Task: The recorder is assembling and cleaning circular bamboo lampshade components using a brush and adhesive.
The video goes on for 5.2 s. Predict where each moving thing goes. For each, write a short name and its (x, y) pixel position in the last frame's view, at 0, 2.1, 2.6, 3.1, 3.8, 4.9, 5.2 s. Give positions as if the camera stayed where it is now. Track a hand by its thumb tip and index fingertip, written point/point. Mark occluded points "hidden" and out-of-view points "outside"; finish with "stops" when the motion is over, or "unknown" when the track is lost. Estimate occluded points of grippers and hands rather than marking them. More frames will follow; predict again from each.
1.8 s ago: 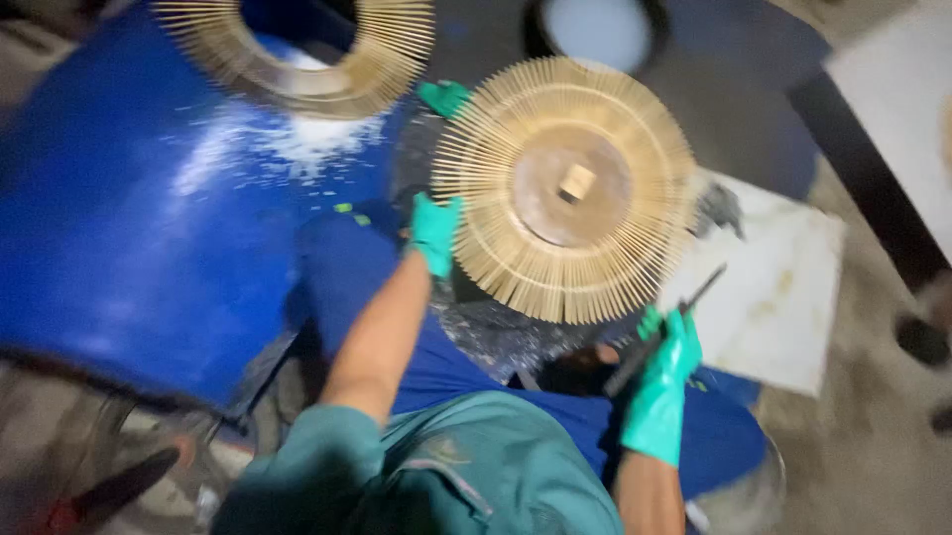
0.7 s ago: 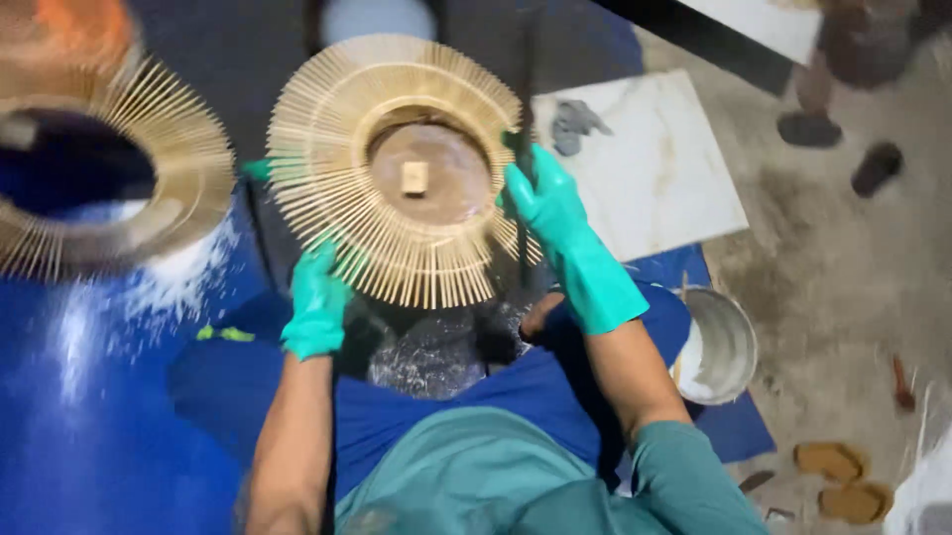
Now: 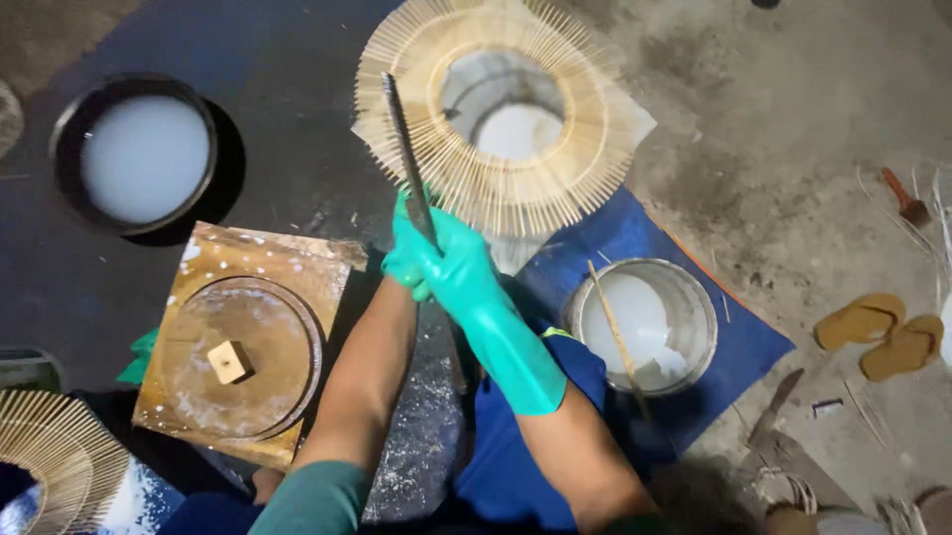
smaller bamboo spoke ring: (503, 107) hidden (616, 139) stops
larger bamboo spoke ring: (12, 495) outside (155, 412) (379, 284) (326, 298) (326, 331) (330, 320)
long flat metal file: (422, 215) (402, 320) (455, 296) (499, 275) (504, 253) (487, 269) (492, 262)
left hand: (412, 196)/(433, 204) outside (315, 404)/(312, 325) (298, 294)/(302, 238) (171, 395)/(175, 387) (264, 258)/(261, 263) (195, 348)/(135, 344)
right hand: (406, 229)/(402, 225) (399, 298)/(388, 303) (416, 277)/(407, 283) (477, 231)/(452, 259) (476, 246)/(483, 247) (457, 270)/(470, 272) (462, 262)/(474, 266)

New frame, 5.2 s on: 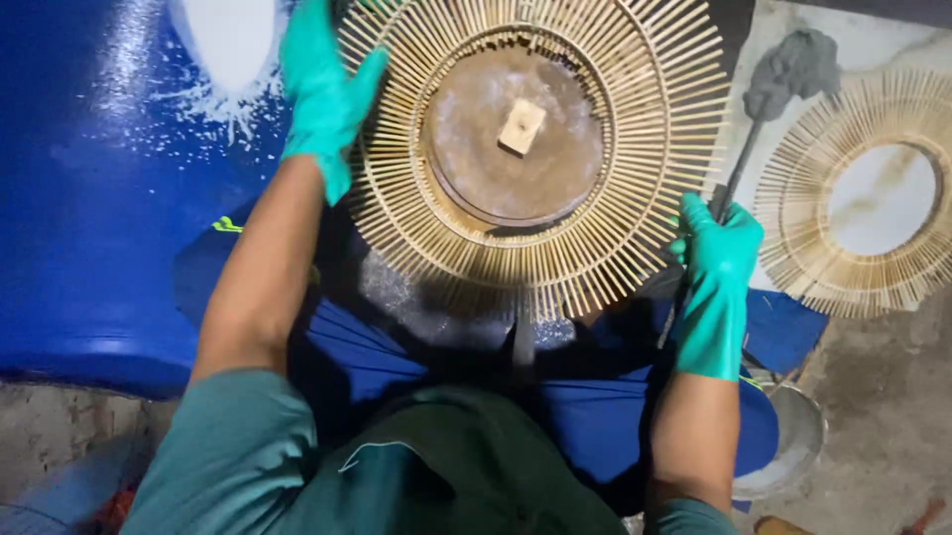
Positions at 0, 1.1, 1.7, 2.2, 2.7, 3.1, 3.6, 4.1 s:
larger bamboo spoke ring: (516, 137) (510, 135) (512, 138) (519, 115) (535, 108) stops
long flat metal file: (714, 223) (706, 225) (698, 217) (796, 233) (659, 261) (622, 264) (631, 259) (625, 267)
round wooden turntable with center block: (519, 132) (510, 135) (512, 137) (515, 116) (531, 109) stops
left hand: (391, 50)/outside (584, 202)/(605, 113) (580, 180)/(592, 104) (524, 177)/(484, 82) (524, 189)/(503, 81) (519, 190)/(503, 87) (540, 192)/(499, 88) (546, 190)/(501, 88)
right hand: (687, 198)/(689, 209) (688, 192)/(689, 202) (682, 201)/(681, 215) (814, 237)/(806, 216) (671, 230)/(680, 205) (634, 238)/(629, 215) (639, 225)/(635, 202) (634, 232)/(628, 211)

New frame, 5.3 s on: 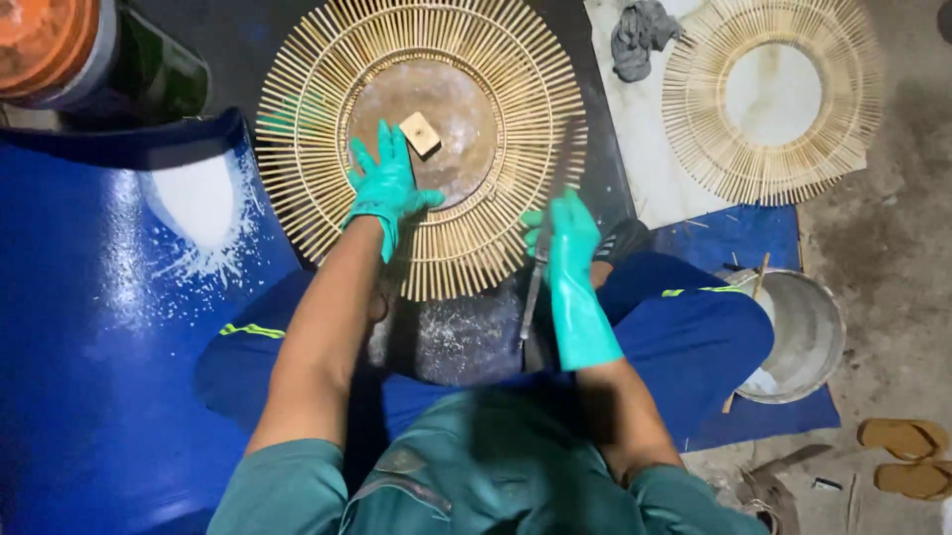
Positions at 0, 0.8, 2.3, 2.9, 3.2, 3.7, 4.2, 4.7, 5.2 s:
larger bamboo spoke ring: (421, 134) (412, 125) (426, 126) (436, 132) (420, 132) (424, 140) (429, 140) (422, 155) (420, 141)
long flat metal file: (547, 230) (564, 264) (573, 261) (558, 251) (700, 257) (569, 299) (578, 305) (592, 308) (594, 295)
round wooden turntable with center block: (419, 134) (411, 125) (426, 126) (433, 135) (419, 126) (426, 135) (432, 141) (424, 153) (419, 144)
left hand: (442, 206)/(391, 127) (430, 194)/(386, 115) (430, 190)/(394, 113) (434, 203)/(402, 116) (448, 182)/(390, 110) (440, 192)/(402, 113) (426, 208)/(417, 118) (432, 215)/(398, 134) (429, 214)/(400, 128)
right hand: (563, 205)/(566, 181) (578, 230)/(571, 217) (578, 232)/(571, 218) (549, 209)/(540, 202) (616, 224)/(603, 204) (516, 263)/(510, 244) (530, 273)/(532, 258) (545, 279)/(533, 253) (543, 261)/(540, 241)

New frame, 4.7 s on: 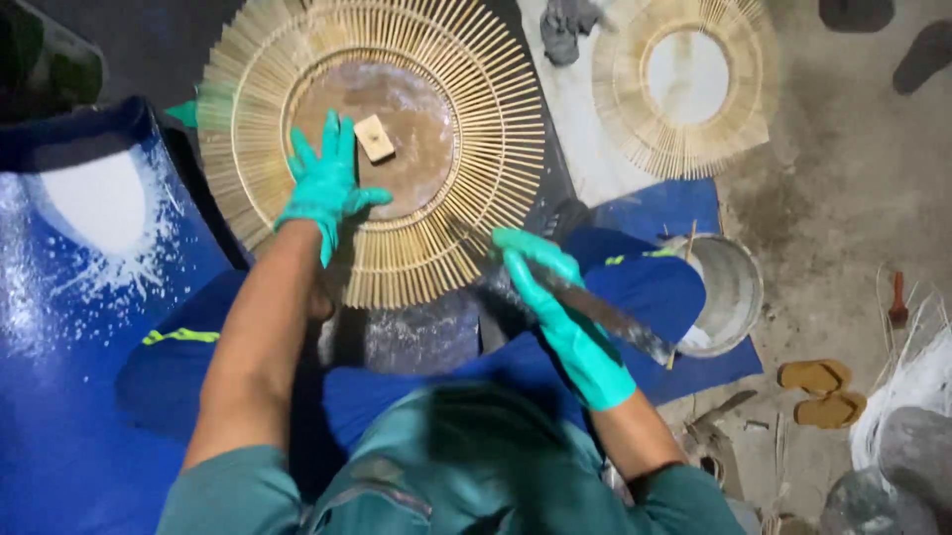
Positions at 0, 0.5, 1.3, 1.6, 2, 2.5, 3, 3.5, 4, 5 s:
larger bamboo spoke ring: (372, 140) (369, 125) (360, 124) (366, 127) (368, 121) (371, 123) (365, 121) (364, 120) (369, 116) (371, 108)
long flat metal file: (562, 290) (564, 277) (551, 269) (558, 269) (565, 279) (563, 279) (563, 280) (542, 260) (510, 230) (550, 272)
round wooden turntable with center block: (373, 138) (367, 128) (357, 122) (363, 123) (365, 120) (366, 123) (361, 122) (361, 122) (367, 116) (373, 107)
left hand: (388, 204)/(343, 118) (384, 203)/(345, 111) (396, 189)/(321, 117) (390, 195)/(326, 112) (376, 198)/(333, 102) (382, 191)/(332, 102) (383, 184)/(325, 101) (395, 195)/(328, 108) (397, 188)/(341, 101) (398, 178)/(349, 87)
right hand: (513, 264)/(499, 238) (510, 246)/(505, 225) (502, 248)/(498, 225) (511, 232)/(504, 214) (511, 243)/(509, 222) (509, 245)/(506, 224) (517, 251)/(511, 226) (562, 218)/(547, 210) (514, 189)/(513, 174) (547, 239)/(535, 230)

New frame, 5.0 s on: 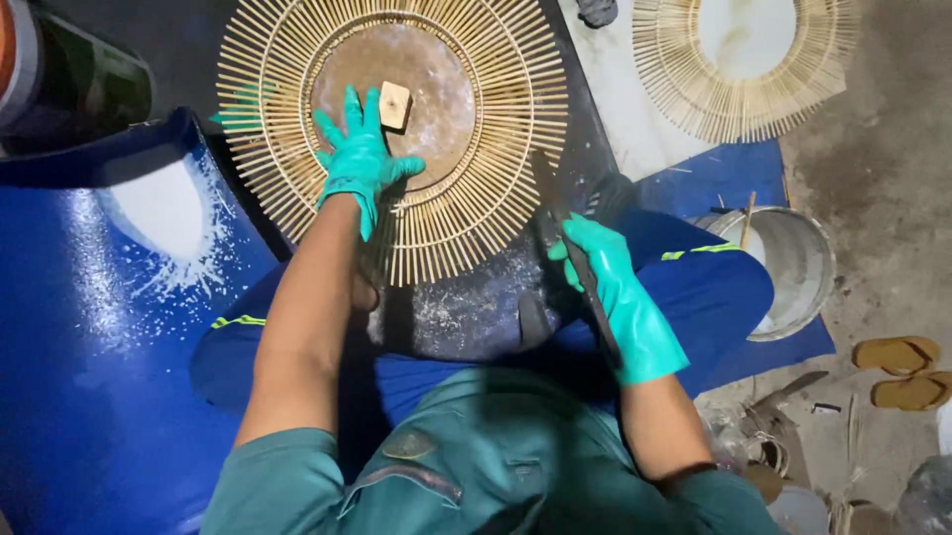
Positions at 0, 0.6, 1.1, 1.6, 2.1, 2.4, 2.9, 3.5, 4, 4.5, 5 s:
larger bamboo spoke ring: (393, 107) (399, 106) (388, 105) (392, 109) (400, 106) (398, 108) (403, 113) (398, 115) (403, 123) (393, 117) (397, 126)
long flat metal file: (576, 260) (571, 270) (560, 278) (561, 274) (563, 260) (556, 273) (550, 284) (649, 227) (566, 271) (588, 249) (596, 262)
round wooden turntable with center block: (394, 106) (399, 107) (388, 105) (392, 108) (399, 106) (398, 106) (400, 114) (398, 115) (401, 123) (392, 118) (394, 125)
left hand: (422, 173)/(372, 88) (408, 174)/(373, 89) (427, 160)/(356, 107) (421, 170)/(366, 113) (433, 171)/(362, 104) (438, 164)/(364, 110) (444, 178)/(369, 119) (421, 185)/(368, 104) (413, 191)/(371, 108) (411, 186)/(368, 103) (391, 190)/(361, 118)
right hand: (571, 226)/(559, 218) (570, 220)/(557, 229) (548, 233)/(535, 235) (549, 235)/(541, 240) (560, 220)/(551, 220) (566, 225)/(555, 212) (551, 233)/(541, 224) (649, 190)/(638, 174) (555, 235)/(553, 225) (533, 227)/(527, 202) (533, 238)/(526, 220)

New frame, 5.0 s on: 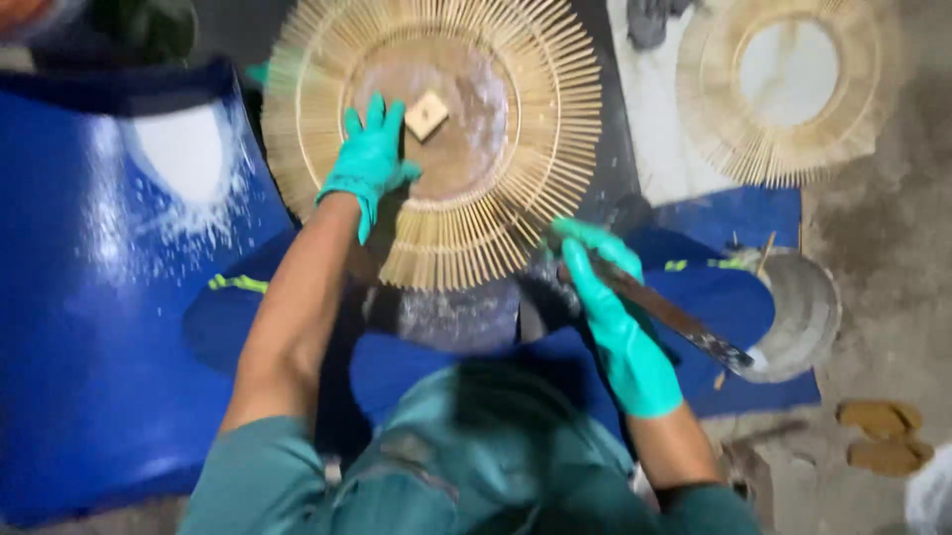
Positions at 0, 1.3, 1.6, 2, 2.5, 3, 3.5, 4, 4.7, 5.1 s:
larger bamboo spoke ring: (430, 116) (427, 113) (427, 112) (428, 103) (426, 103) (430, 101) (428, 103) (429, 93) (437, 99) (438, 94)
long flat metal file: (625, 285) (611, 281) (615, 279) (645, 270) (600, 257) (598, 253) (591, 246) (579, 281) stops
round wooden turntable with center block: (427, 114) (424, 113) (422, 112) (427, 103) (425, 103) (430, 101) (428, 103) (429, 93) (437, 99) (438, 94)
left hand: (414, 180)/(395, 102) (435, 178)/(391, 98) (434, 182)/(390, 94) (447, 182)/(397, 96) (443, 185)/(403, 91) (434, 182)/(410, 83) (426, 179)/(408, 88) (443, 171)/(407, 82) (443, 178)/(411, 86) (456, 168)/(409, 82)
right hand: (565, 253)/(558, 233) (567, 248)/(563, 222) (576, 266)/(574, 232) (584, 245)/(581, 229) (612, 205)/(607, 182) (618, 218)/(600, 208) (598, 218)/(579, 236) (576, 244)/(563, 267) (575, 246)/(558, 247) (582, 242)/(557, 265)

